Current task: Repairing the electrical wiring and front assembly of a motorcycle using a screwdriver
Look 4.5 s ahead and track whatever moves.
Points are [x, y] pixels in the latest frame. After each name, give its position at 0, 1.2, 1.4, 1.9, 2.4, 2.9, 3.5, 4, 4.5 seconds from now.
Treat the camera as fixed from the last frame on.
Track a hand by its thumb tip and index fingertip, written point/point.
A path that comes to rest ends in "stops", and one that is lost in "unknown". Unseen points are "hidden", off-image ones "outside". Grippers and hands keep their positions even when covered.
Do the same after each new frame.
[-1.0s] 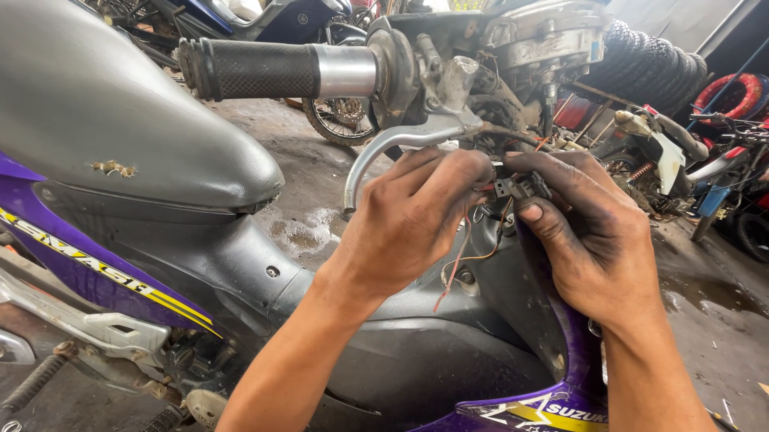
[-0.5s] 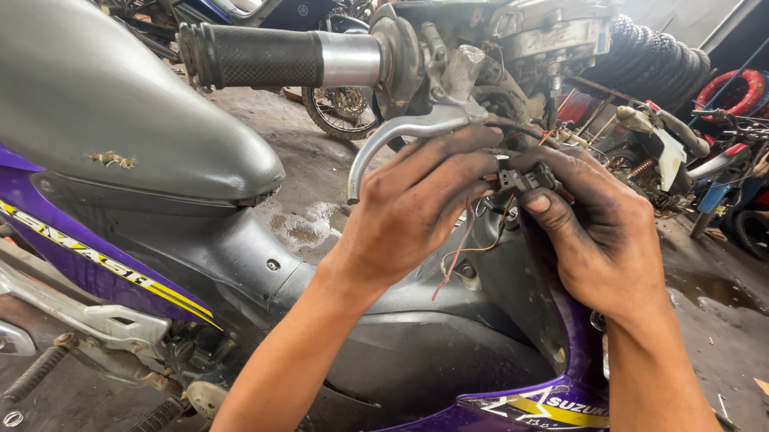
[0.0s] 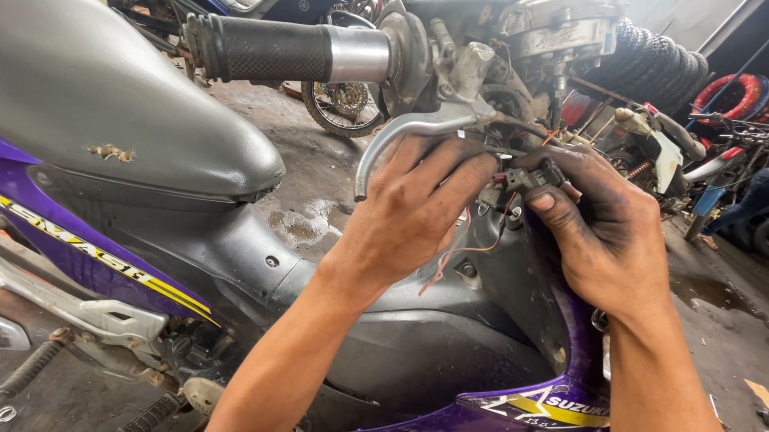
black and grey switch with wiring connector: [531, 178] [527, 185] [527, 186] [540, 172] [546, 167] [544, 167] [543, 161] [558, 161] [528, 163]
small plug with loose thin wires: [463, 236] [463, 241] [466, 240] [486, 238] [489, 236] [478, 230] [471, 233] [462, 190] [454, 282]
left hand: [469, 173]/[488, 166] [484, 182]/[475, 189] [490, 177]/[486, 176] [485, 214]/[474, 191] [505, 201]/[503, 176] [477, 188]/[489, 169] [488, 186]/[488, 165] [452, 193]/[460, 162] [475, 177]/[468, 154]
right hand: [533, 190]/[524, 161] [533, 195]/[515, 172] [539, 185]/[520, 166] [564, 169]/[546, 142] [575, 160]/[534, 153] [573, 160]/[536, 139] [565, 167]/[547, 130] [572, 163]/[558, 136] [556, 179]/[551, 139]

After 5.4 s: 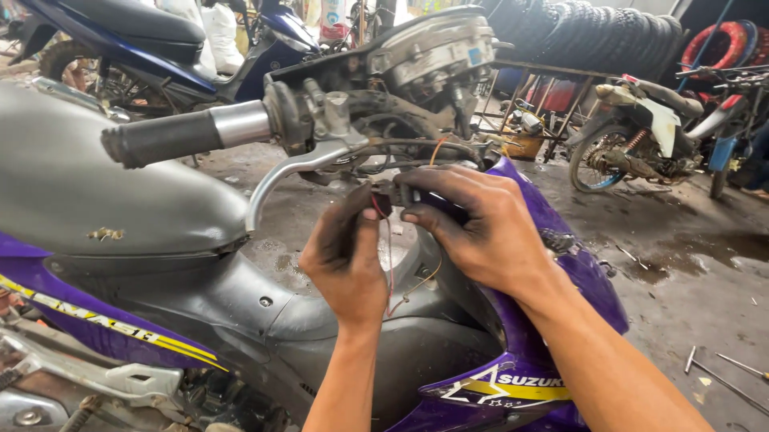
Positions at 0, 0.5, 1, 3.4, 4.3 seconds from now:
black and grey switch with wiring connector: [395, 194] [398, 202] [405, 225] hidden hidden
left hand: [368, 208]/[365, 193] [373, 226]/[372, 204] [374, 251]/[370, 209] outside/[243, 404] outside
right hand: [404, 215]/[402, 180] [417, 220]/[410, 188] [412, 244]/[395, 201] outside outside

